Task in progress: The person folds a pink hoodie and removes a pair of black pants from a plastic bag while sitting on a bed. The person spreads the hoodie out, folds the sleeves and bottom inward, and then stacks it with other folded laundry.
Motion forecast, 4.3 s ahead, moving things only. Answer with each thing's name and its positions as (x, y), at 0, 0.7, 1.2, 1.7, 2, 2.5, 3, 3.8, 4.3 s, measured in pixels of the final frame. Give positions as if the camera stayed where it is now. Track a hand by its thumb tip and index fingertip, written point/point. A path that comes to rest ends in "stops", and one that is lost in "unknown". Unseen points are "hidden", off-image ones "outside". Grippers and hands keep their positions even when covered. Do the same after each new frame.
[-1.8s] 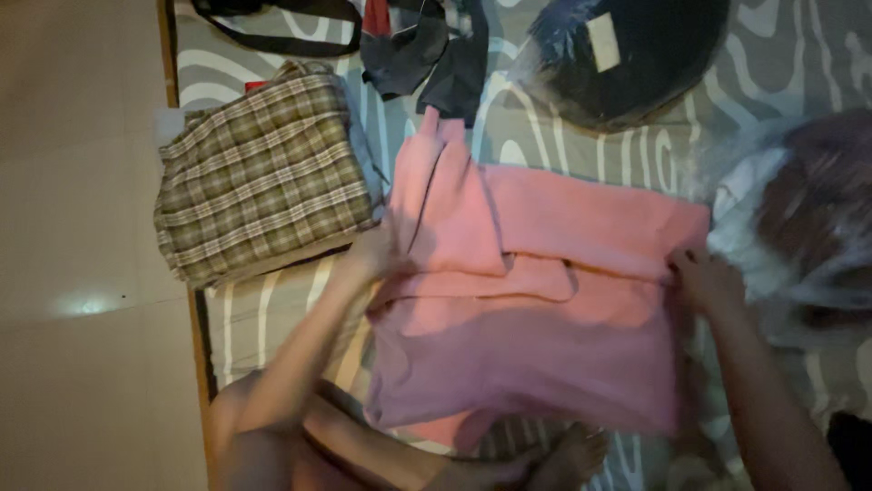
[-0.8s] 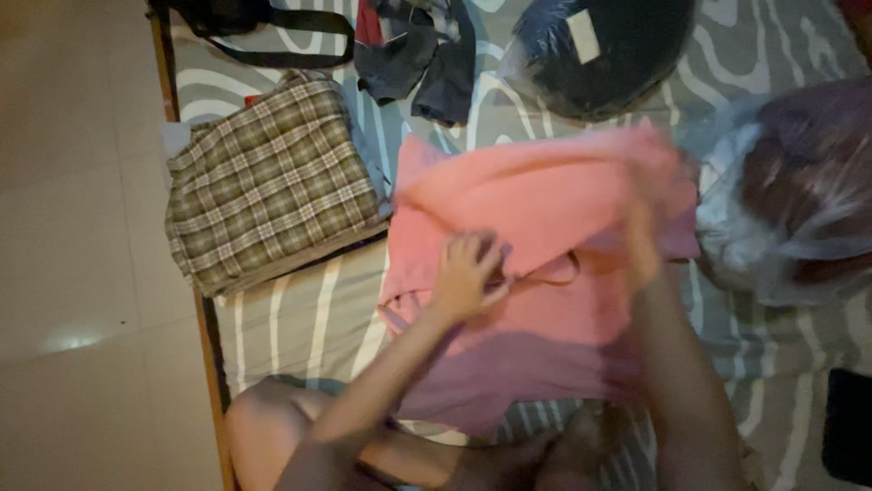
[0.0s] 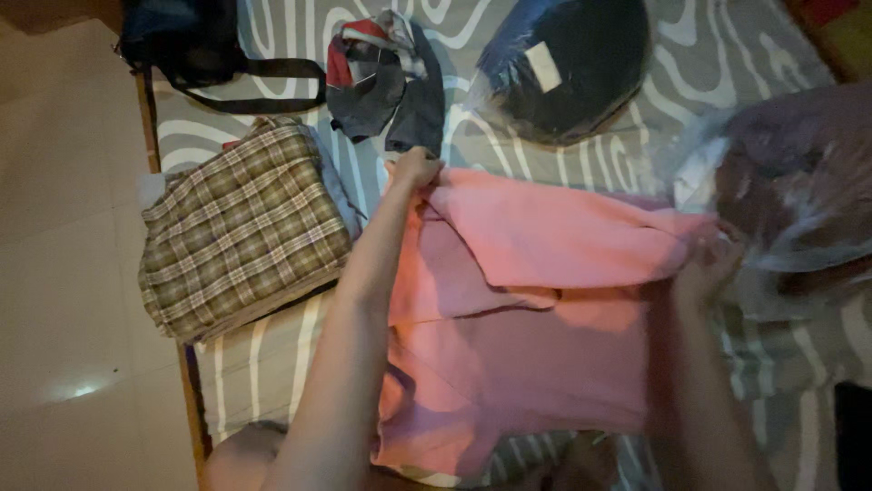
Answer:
pink hoodie: (531, 307) (525, 308) (522, 322) (520, 323) (523, 334) (514, 360) (510, 346) (533, 269) (524, 276)
left hand: (447, 159)/(430, 158) (511, 240)/(505, 199) (441, 297)/(438, 258) (386, 424)/(379, 414) (409, 486)/(390, 456) outside (345, 389)/(357, 370) (419, 147)/(429, 150) (419, 184)/(426, 186)
right hand: (700, 231)/(723, 221) (548, 242)/(556, 218) (611, 320)/(621, 282) (650, 409)/(667, 393) (672, 428)/(669, 421) outside/(676, 475) (736, 391)/(743, 371) (686, 275)/(708, 275) (466, 295)/(475, 271)

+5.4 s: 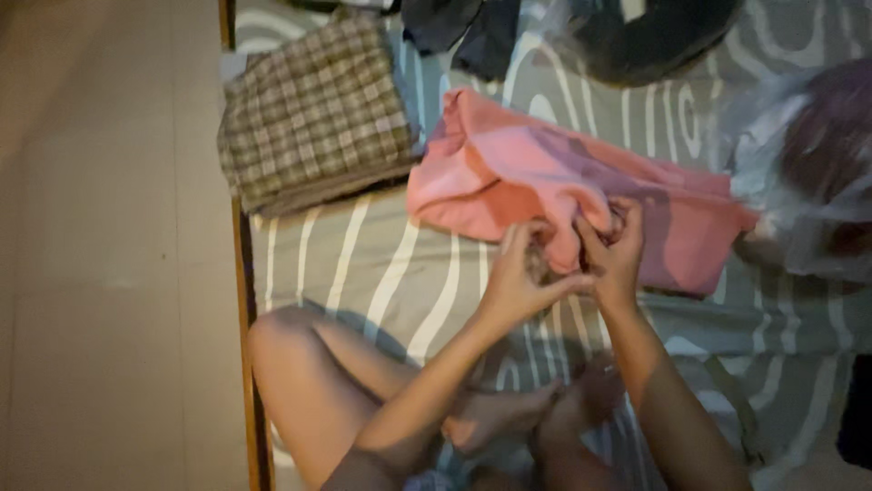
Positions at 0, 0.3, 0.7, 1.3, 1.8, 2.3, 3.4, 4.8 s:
pink hoodie: (572, 198) (572, 203) (550, 204) (528, 207) (538, 214) (557, 209) (552, 202) (567, 206)
left hand: (562, 265)/(540, 230) (540, 243)/(546, 240) (524, 238)/(533, 229) (531, 242)/(540, 233) (499, 238)/(506, 221) (544, 250)/(549, 227) (531, 241)/(534, 239) (578, 253)/(590, 237)
right hand: (584, 222)/(598, 212) (584, 228)/(575, 220) (537, 268)/(568, 239) (537, 281)/(542, 248) (553, 271)/(554, 256) (543, 274)/(554, 244) (545, 265)/(562, 253) (650, 263)/(655, 252)

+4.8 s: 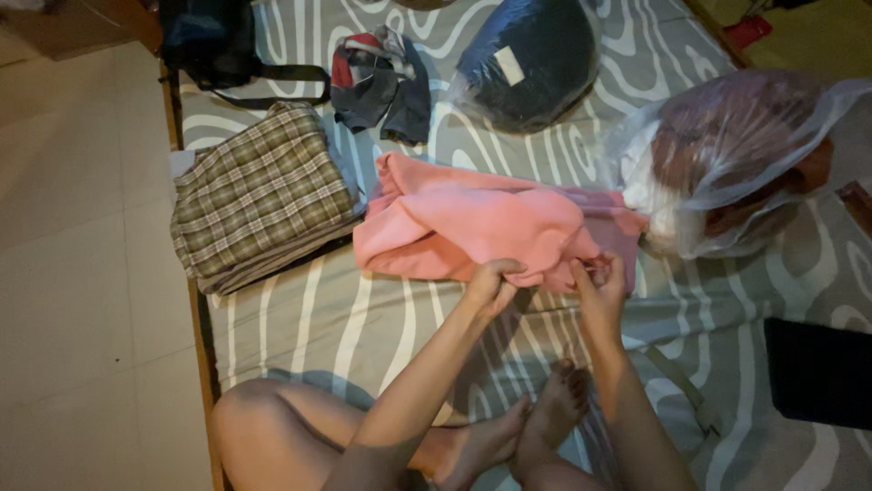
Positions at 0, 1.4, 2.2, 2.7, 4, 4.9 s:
pink hoodie: (501, 225) (512, 222) (502, 206) (501, 214) (524, 247) (525, 257)
left hand: (520, 265)/(528, 250) (424, 263)/(414, 224) (386, 194)/(388, 178) (445, 218)/(438, 185) (552, 265)/(566, 262) (491, 259)/(464, 242)
right hand: (578, 261)/(582, 252) (626, 247)/(655, 233) (514, 159)/(523, 151) (549, 221)/(565, 202) (544, 253)/(555, 237) (524, 273)/(533, 240)

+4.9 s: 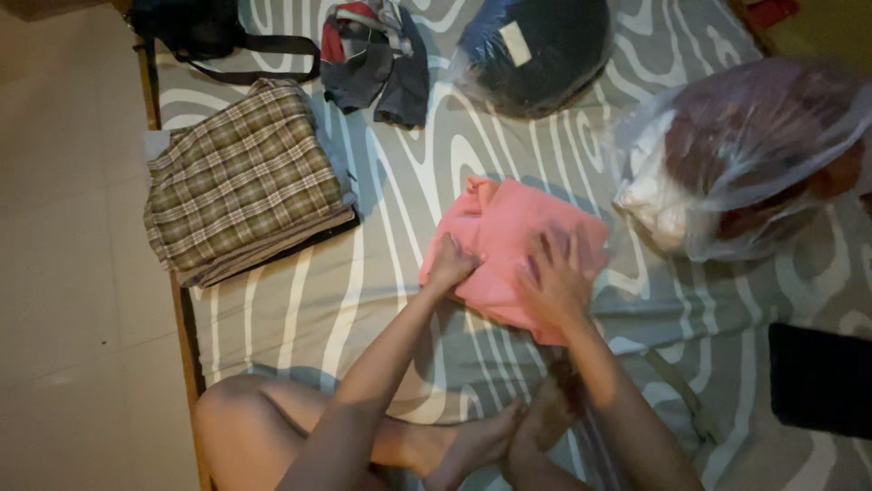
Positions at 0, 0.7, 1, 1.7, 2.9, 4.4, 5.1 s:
pink hoodie: (518, 256) (520, 256) (521, 259) (511, 252) (495, 262) (409, 201) (202, 167)
left hand: (482, 257)/(455, 237) (479, 242)/(452, 211) (482, 252)/(484, 228) (430, 252)/(452, 232) (423, 257)/(410, 257) (355, 232)/(383, 215) (170, 205)/(138, 192)
right hand: (516, 275)/(526, 241) (557, 270)/(585, 246) (569, 275)/(570, 252) (582, 290)/(574, 275) (539, 328)/(558, 290) (479, 201)/(479, 181) (282, 144)/(303, 116)

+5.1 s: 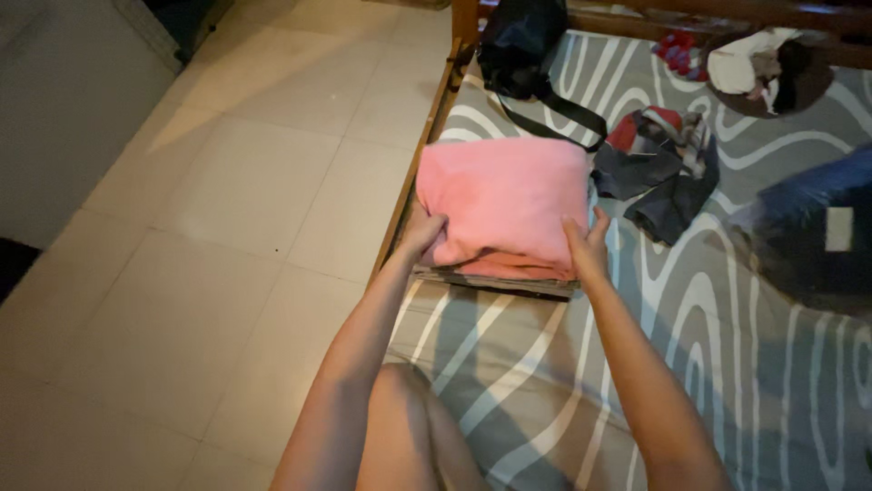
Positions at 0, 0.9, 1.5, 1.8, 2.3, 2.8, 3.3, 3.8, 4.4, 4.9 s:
pink hoodie: (504, 205) (524, 201) (521, 199) (497, 214) stops
clear plastic bag of dark clothes with a label: (811, 232) (811, 232) (811, 232) (811, 232) (811, 232) (823, 225) outside (791, 393) (782, 400) (768, 412)
left hand: (442, 211)/(420, 185) (541, 215)/(548, 178) (550, 222)/(548, 177) (569, 272)/(582, 227) (723, 334)/(732, 281) (799, 244)/(761, 219) (793, 336)/(809, 325) (712, 415)/(714, 410) outside outside/(862, 463)
right hand: (568, 218)/(599, 203) (534, 205)/(540, 171) (550, 225)/(568, 192) (608, 373)/(604, 330) outside (848, 489)/(837, 474) outside outside outside outside

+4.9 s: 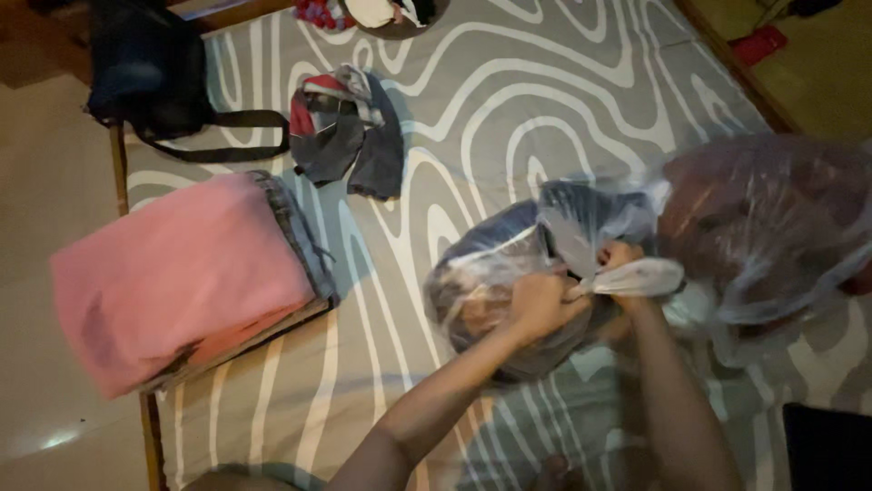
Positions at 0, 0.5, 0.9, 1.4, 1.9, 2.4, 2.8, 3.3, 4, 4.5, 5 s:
clear plastic bag of dark clothes with a label: (534, 280) (518, 314) (513, 335) (519, 346) (516, 350) (552, 359) (548, 358) (511, 286) (493, 286) (492, 284) (500, 283)
left hand: (583, 301)/(565, 296) (511, 348)/(505, 335) (491, 325)/(485, 308) (479, 341)/(484, 329) (457, 251)/(457, 250) (518, 256)/(516, 258) (502, 249)/(499, 252) (416, 205)/(408, 191) (518, 314)/(518, 248) (394, 325)/(406, 303) (414, 324)/(429, 294)
right hand: (592, 254)/(595, 248) (567, 255)/(571, 245) (588, 315)/(591, 307) (492, 369)/(494, 333) (519, 396)/(503, 387) (567, 372)/(565, 353) (491, 415)/(512, 386) (631, 354)/(631, 341) (529, 338)/(523, 318) (467, 354)/(457, 333) (453, 351)/(451, 345)

